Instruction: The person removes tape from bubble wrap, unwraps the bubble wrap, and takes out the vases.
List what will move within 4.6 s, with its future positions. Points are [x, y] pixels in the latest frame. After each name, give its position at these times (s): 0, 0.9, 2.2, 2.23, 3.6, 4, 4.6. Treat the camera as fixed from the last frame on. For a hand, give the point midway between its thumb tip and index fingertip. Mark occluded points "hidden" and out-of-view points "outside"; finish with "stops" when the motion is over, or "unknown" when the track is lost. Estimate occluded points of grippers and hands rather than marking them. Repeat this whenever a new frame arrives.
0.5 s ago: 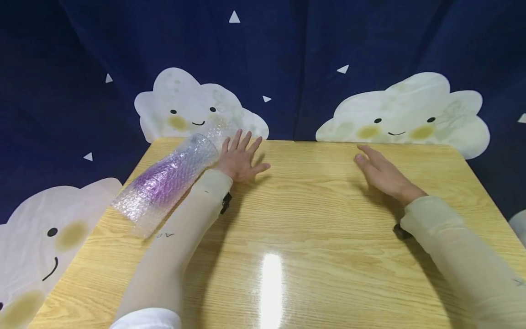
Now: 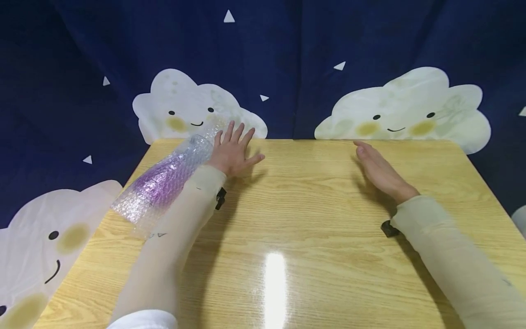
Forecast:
purple and blue vase in bubble wrap: [174, 174] [174, 174] [174, 174] [174, 174] [183, 171] stops
right hand: [359, 143] [345, 146] [312, 155] [312, 155] [265, 166] [264, 167] [250, 168]

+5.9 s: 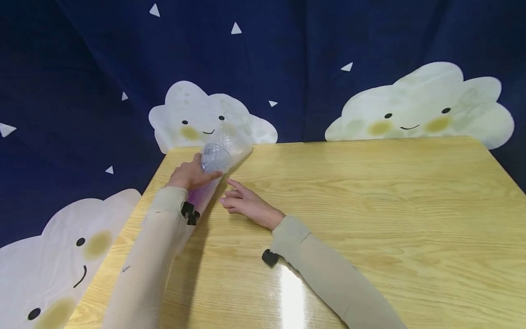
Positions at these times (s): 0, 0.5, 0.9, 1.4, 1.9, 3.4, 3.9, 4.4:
purple and blue vase in bubble wrap: [205, 181] [208, 183] [211, 184] [214, 186] [218, 187] [237, 193] [249, 195] [263, 197]
left hand: [212, 163] [213, 165] [216, 167] [220, 167] [225, 168] [244, 170] [254, 172] [266, 173]
right hand: [227, 189] [226, 188] [226, 187] [228, 187] [230, 189] [250, 188] [262, 188] [276, 188]

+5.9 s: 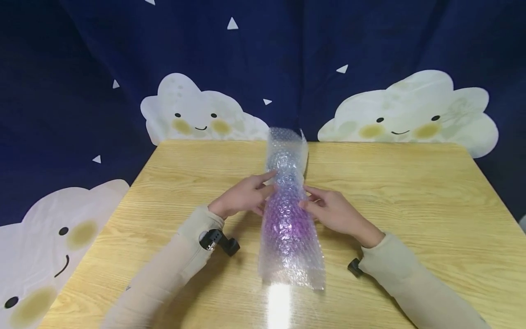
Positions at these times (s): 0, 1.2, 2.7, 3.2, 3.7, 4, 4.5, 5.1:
purple and blue vase in bubble wrap: [288, 203] [299, 209] stops
left hand: [281, 178] [292, 186] [290, 183] [300, 187] stops
right hand: [304, 193] [314, 202] [316, 200] [315, 200] [315, 200] [316, 200] [316, 202] [316, 197]

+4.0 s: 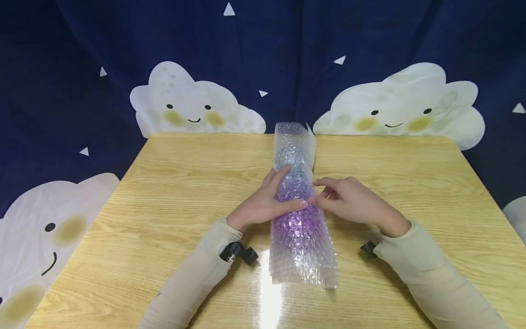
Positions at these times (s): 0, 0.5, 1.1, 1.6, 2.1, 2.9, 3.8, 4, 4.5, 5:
right hand: [314, 193] [314, 194] [315, 189] [310, 187] [305, 187] stops

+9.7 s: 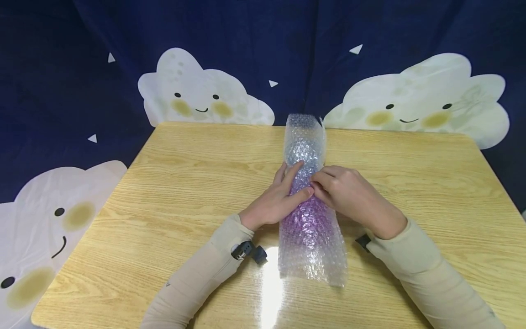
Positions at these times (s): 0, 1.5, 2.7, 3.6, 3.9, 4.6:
strip of clear tape: [313, 182] [315, 179] [319, 177] [326, 174] [328, 173] [332, 170]
right hand: [313, 183] [317, 180] [322, 176] [332, 173] [334, 171] [340, 167]

